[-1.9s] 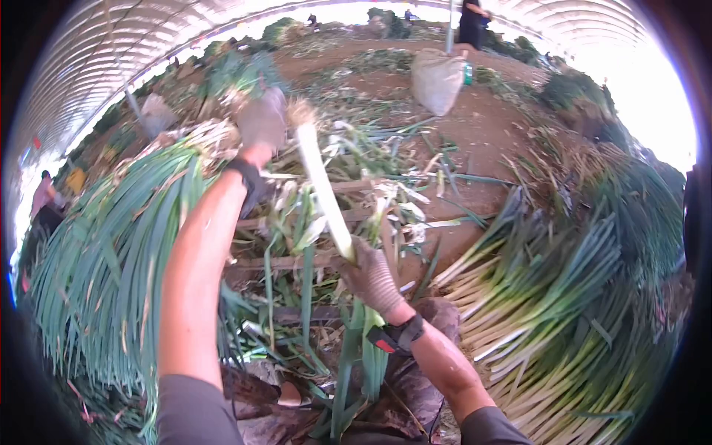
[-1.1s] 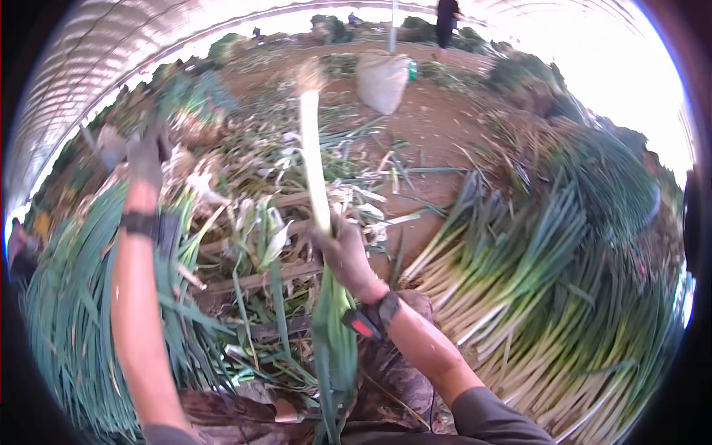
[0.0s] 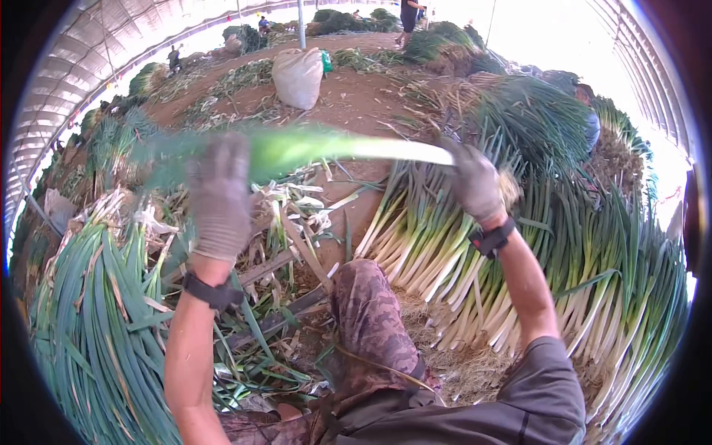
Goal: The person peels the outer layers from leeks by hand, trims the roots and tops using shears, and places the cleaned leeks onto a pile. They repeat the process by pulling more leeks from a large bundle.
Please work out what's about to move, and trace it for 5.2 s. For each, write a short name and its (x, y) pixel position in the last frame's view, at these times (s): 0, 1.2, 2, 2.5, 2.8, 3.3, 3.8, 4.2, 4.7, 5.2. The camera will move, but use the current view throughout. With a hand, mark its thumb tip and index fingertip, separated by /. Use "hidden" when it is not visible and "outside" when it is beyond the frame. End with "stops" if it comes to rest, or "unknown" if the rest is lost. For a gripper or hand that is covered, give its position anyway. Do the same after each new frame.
loose green leaf scraps: hidden (244, 333) (245, 251) (223, 181) (247, 212) stops
bunch of unpeeled leeks: hidden hidden hidden hidden (132, 314) (132, 314) (134, 318) (217, 321) (229, 329) (234, 322)
left hand: (238, 190)/(239, 148) (265, 321)/(249, 312) (258, 265)/(253, 265) (193, 156)/(190, 155) (139, 274)/(115, 248) (83, 339)/(61, 329) (112, 343)/(94, 330) (227, 366)/(216, 358) (271, 397)/(255, 372) (120, 273)/(109, 253)
right hand: (445, 173)/(445, 148) (481, 258)/(489, 259) (465, 252)/(477, 247) (438, 231)/(446, 226) (327, 207)/(327, 198) (144, 316)/(154, 309) (146, 350)/(147, 344) (250, 370)/(248, 362) (263, 329)/(266, 312) (244, 325)/(246, 292)

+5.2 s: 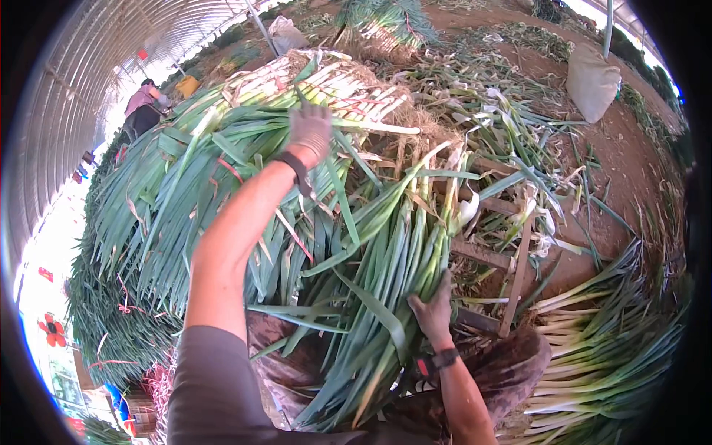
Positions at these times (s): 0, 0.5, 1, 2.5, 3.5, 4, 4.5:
bunch of unpeeled leeks: (400, 267) (398, 269) (396, 272) (396, 298) (377, 291) (377, 288) (367, 279)
air nozzle tool with hose: hidden hidden hidden hidden hidden (558, 369) (432, 362)
long leafy leek: (311, 122) (322, 157) (319, 160) (392, 249) (384, 220) (381, 207) (381, 207)
left hand: (325, 138)/(326, 111) (372, 246)/(371, 244) (323, 171)/(319, 153) (374, 278)/(363, 250) (363, 297)/(382, 285) (397, 366)/(414, 341) (449, 313)/(462, 315)
right hand: (412, 295)/(445, 269) (434, 302)/(444, 285) (438, 304)/(443, 296) (408, 336)/(398, 333) (460, 365)/(465, 350) (558, 394)/(582, 359) outside

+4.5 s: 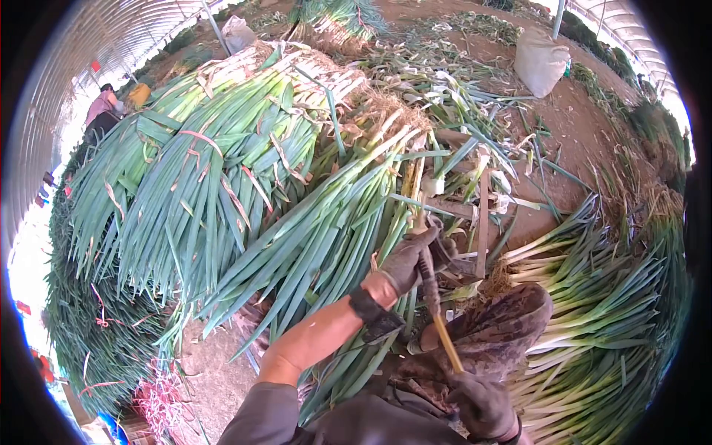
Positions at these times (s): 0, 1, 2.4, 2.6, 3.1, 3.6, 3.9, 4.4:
air nozzle tool with hose: (428, 273) (430, 256) (441, 291) (445, 293) (428, 299) (426, 282) (428, 255) (431, 215)
left hand: (433, 226)/(443, 233) (439, 278)/(426, 266) (410, 280)/(404, 274) (420, 279)/(404, 273) (412, 275)/(398, 265) stops
right hand: (468, 395)/(460, 375) (424, 302)/(434, 278) (435, 329)/(443, 312) (439, 330)/(450, 311) (433, 328)/(439, 311) (427, 313)/(438, 295) (427, 281)/(438, 268) (431, 238)/(438, 232)

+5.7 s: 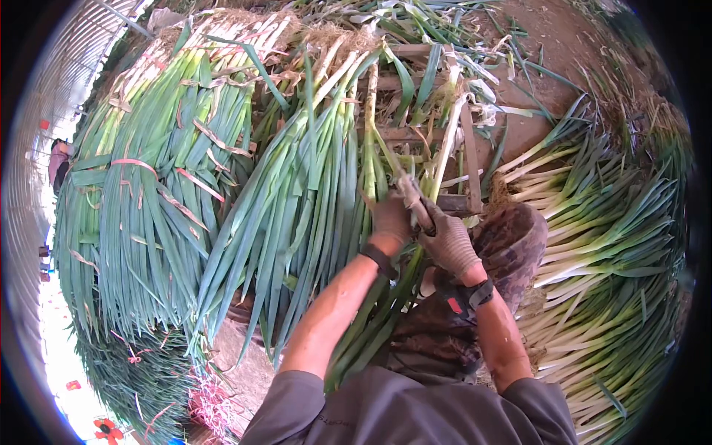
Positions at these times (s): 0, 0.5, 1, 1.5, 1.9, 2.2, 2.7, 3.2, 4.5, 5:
air nozzle tool with hose: (409, 195) (394, 203) (389, 148) (387, 113) (400, 130) (408, 194) (383, 194) (401, 215) (401, 177) (396, 118)
long leafy leek: (298, 122) (298, 122) (298, 122) (298, 122) (298, 122) (298, 122) (301, 118) (309, 91) stops
leek with tan sheath: (369, 167) (366, 156) (368, 143) (376, 146) (380, 150) (387, 157) (435, 125) stops
leek with thick green neck: hidden hidden hidden hidden hidden hidden (351, 109) (360, 143) (381, 152) (383, 145)
left hand: (402, 208)/(400, 205) (367, 187)/(366, 175) (372, 171)/(366, 167) (384, 175)/(370, 168) (390, 184)/(373, 170) (394, 183)/(379, 175) (306, 124)/(298, 113) (368, 166)/(345, 158) (372, 174)/(368, 183) (372, 173)/(369, 183)
right hand: (422, 234)/(427, 199) (407, 236)/(411, 203) (398, 177)/(404, 152) (393, 137)/(400, 121) (409, 166)/(411, 144) (418, 226)/(425, 192) (401, 232)/(403, 181) (411, 265)/(420, 211) (410, 210)/(416, 169) (405, 148)/(410, 117)

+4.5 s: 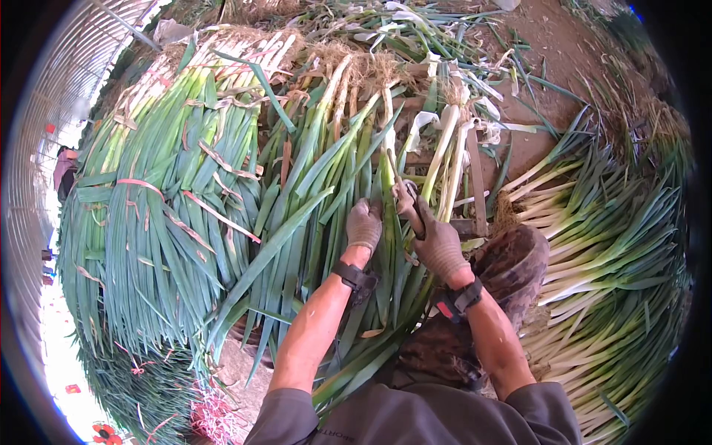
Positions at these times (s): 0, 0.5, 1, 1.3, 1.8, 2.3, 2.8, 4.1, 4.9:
air nozzle tool with hose: (407, 204) (402, 143) (407, 143) (411, 143) (414, 149) (397, 198) (421, 219) (406, 210) (404, 173)
leek with thick green neck: (387, 178) (389, 171) (393, 172) (393, 176) (408, 182) (416, 173) stops
thin leek: hidden hidden hidden hidden (367, 131) (367, 131) (401, 166) (389, 200) (390, 199)
left hand: (378, 200)/(375, 209) (379, 199)/(375, 208) (383, 201)/(384, 210) (382, 204)/(391, 210) (399, 213)/(403, 216) (348, 148)/(347, 140) (391, 214)/(388, 207) (394, 237)/(382, 234) (394, 239)/(381, 230)
right hand: (416, 237)/(423, 195) (411, 174)/(416, 142) (414, 169)/(420, 137) (415, 172)/(420, 140) (420, 180)/(429, 146) (407, 237)/(410, 198) (430, 262)/(442, 213) (418, 244)/(423, 206) (417, 204)/(420, 171)

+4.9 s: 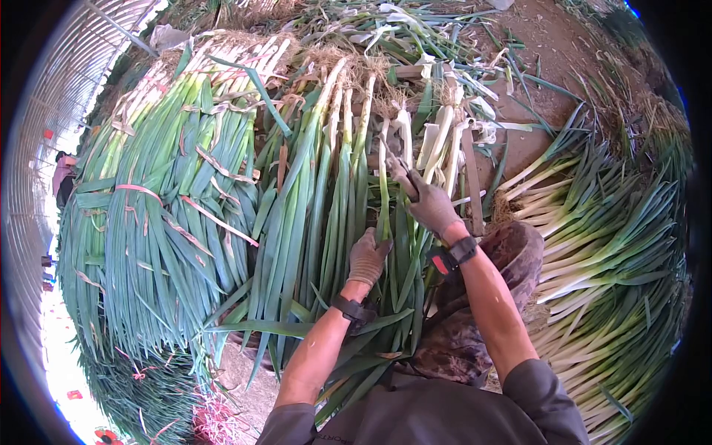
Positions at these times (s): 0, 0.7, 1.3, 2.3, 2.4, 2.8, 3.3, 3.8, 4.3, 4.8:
air nozzle tool with hose: (399, 175) (382, 193) (380, 140) (398, 139) (405, 160) (402, 191) (409, 222) (397, 237) (389, 187) (379, 145)
thin leek: (385, 200) (383, 169) (383, 169) (383, 169) (383, 169) (383, 169) (383, 169) (383, 169) (383, 169) hidden
leek with bushy roots: (360, 145) (356, 158) (358, 140) (376, 148) (383, 155) (399, 184) (378, 171) stops
leek with brownish stem: (346, 150) (346, 150) (346, 150) (346, 150) (346, 150) (346, 150) (370, 161) (367, 163) (366, 154) (367, 164)
left hand: (390, 240)/(377, 232) (358, 196)/(358, 186) (356, 170)/(354, 163) (381, 183)/(369, 176) (386, 191)/(375, 183) (386, 226)/(380, 215) (370, 211)/(360, 207) (362, 211)/(358, 217) stops
right hand: (412, 205)/(415, 172) (397, 226)/(396, 190) (387, 165)/(392, 139) (406, 166)/(408, 138) (416, 187)/(416, 154) (412, 232)/(413, 190) (422, 260)/(426, 216) (413, 273)/(414, 229) (404, 218)/(403, 180) (391, 171)/(391, 136)

